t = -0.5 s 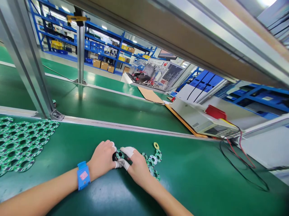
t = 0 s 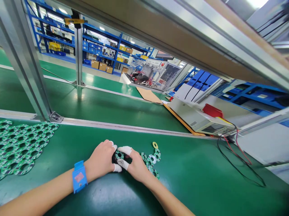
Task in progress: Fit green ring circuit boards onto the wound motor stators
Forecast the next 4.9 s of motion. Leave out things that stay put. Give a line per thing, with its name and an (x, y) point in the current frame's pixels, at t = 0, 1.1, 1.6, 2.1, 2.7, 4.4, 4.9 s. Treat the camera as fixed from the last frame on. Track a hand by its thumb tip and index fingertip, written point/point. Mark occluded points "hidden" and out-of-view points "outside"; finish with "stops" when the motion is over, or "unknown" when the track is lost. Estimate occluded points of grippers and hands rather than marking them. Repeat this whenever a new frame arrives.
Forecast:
small bunch of wound stators: hidden hidden hidden hidden outside (106, 215) (106, 215)

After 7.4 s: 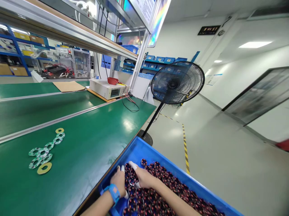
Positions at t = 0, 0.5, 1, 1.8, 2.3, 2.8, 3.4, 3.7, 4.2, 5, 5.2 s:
large bunch of wound stators: (131, 179) (131, 176) (121, 164) (15, 210) (15, 210) (15, 210) hidden hidden hidden hidden hidden
green ring circuit board: hidden hidden hidden hidden (16, 141) (16, 141) (16, 141) (16, 141) (16, 141) outside outside
green ring circuit board: (44, 168) (44, 168) (44, 168) (40, 162) (24, 144) stops
left hand: (126, 201)/(124, 165) (125, 185)/(126, 168) (108, 194)/(111, 162) outside outside outside outside outside outside outside outside
right hand: (138, 187)/(128, 161) (138, 190)/(128, 161) (119, 175)/(110, 147) (26, 175)/(36, 171) (29, 150)/(36, 149) (42, 187)/(53, 166) outside outside (9, 137)/(14, 136) outside outside

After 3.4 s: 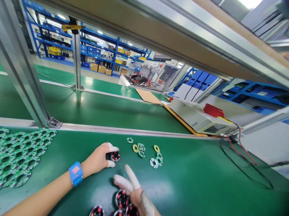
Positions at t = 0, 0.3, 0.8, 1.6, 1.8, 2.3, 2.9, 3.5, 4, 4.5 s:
wound motor stator: (115, 156) (115, 156) (115, 155) (113, 155) (114, 155) (114, 154) (116, 155) (118, 154) (89, 113) (53, 115)
green ring circuit board: (130, 140) (130, 140) (130, 140) (121, 145) (123, 148) (117, 153) (117, 153) (118, 152) (89, 111) (53, 113)
wound motor stator: hidden hidden hidden hidden hidden hidden hidden hidden (121, 193) (112, 160)
left hand: (113, 165)/(119, 151) (114, 165)/(120, 153) (112, 164)/(120, 154) (117, 145)/(116, 150) (117, 163)/(112, 155) (116, 161)/(110, 157) (112, 161)/(110, 157) (111, 163)/(114, 163) (92, 116)/(92, 114) (110, 170)/(119, 152)
right hand: (144, 197)/(121, 169) (129, 163)/(122, 154) (134, 139)/(133, 138) (121, 150)/(121, 141) (122, 153)/(121, 147) (119, 159)/(116, 150) (116, 161)/(113, 152) (120, 160)/(117, 149) (121, 208)/(107, 213) (117, 166)/(114, 156)

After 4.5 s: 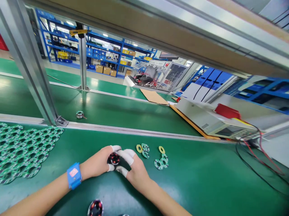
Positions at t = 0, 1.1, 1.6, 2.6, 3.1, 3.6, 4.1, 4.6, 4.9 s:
wound motor stator: (115, 159) (109, 159) (113, 156) (114, 156) (119, 157) (114, 157) (84, 116) stops
green ring circuit board: (139, 148) (124, 152) (124, 148) (116, 156) (119, 155) (115, 156) (84, 114) stops
wound motor stator: hidden hidden hidden hidden hidden hidden (115, 165) (117, 158) (117, 159)
left hand: (113, 169)/(122, 151) (122, 150)/(118, 158) (119, 168)/(115, 156) (113, 162)/(113, 158) (113, 165)/(115, 168) (118, 160)/(119, 153) (103, 126)/(102, 123) (117, 167)/(117, 159) (116, 167)/(117, 157)
right hand: (119, 165)/(117, 155) (127, 158)/(121, 145) (123, 152)/(124, 146) (116, 161)/(114, 153) (119, 163)/(115, 152) (119, 195)/(109, 197) (118, 174)/(114, 162) (128, 159)/(122, 151) (155, 150)/(145, 145)

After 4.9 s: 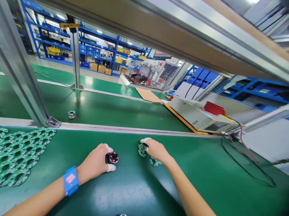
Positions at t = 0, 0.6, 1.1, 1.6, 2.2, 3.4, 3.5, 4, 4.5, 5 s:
wound motor stator: (113, 158) (114, 158) (112, 159) (114, 159) (108, 157) (113, 154) (113, 154) (114, 153) (116, 155) (120, 158)
green ring circuit board: hidden hidden (137, 149) (136, 145) (116, 150) (115, 152) (115, 151) (115, 152) (117, 154) (120, 157)
left hand: (112, 167)/(113, 156) (117, 169)/(115, 155) (117, 148)/(117, 147) (117, 150)/(119, 147) (116, 149)/(116, 153) (114, 165)/(109, 160) (114, 165)/(109, 160) (114, 164)/(109, 160) (114, 164)/(109, 161) (106, 163)/(115, 155)
right hand: (150, 147)/(141, 143) (151, 151)/(143, 148) (146, 146)/(140, 145) (135, 149)/(136, 144) (117, 155)/(119, 145) (116, 160)/(115, 149) (116, 160)/(115, 150) (116, 160)/(114, 150) (116, 160)/(114, 151) (114, 164)/(114, 150)

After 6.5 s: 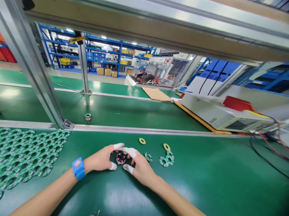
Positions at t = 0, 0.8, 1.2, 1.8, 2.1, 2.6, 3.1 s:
green ring circuit board: (142, 141) (141, 143) (126, 151) (121, 157) stops
left hand: (115, 166)/(124, 144) (111, 157)/(124, 146) (122, 149)/(123, 157) (121, 163)/(117, 159) (121, 163)/(116, 160) (120, 162)/(116, 160) (118, 164)/(117, 158)
right hand: (126, 166)/(120, 149) (142, 142)/(138, 137) (128, 150)/(124, 146) (121, 164)/(120, 155) (123, 163)/(121, 153) (125, 162)/(123, 156) (122, 162)/(119, 152)

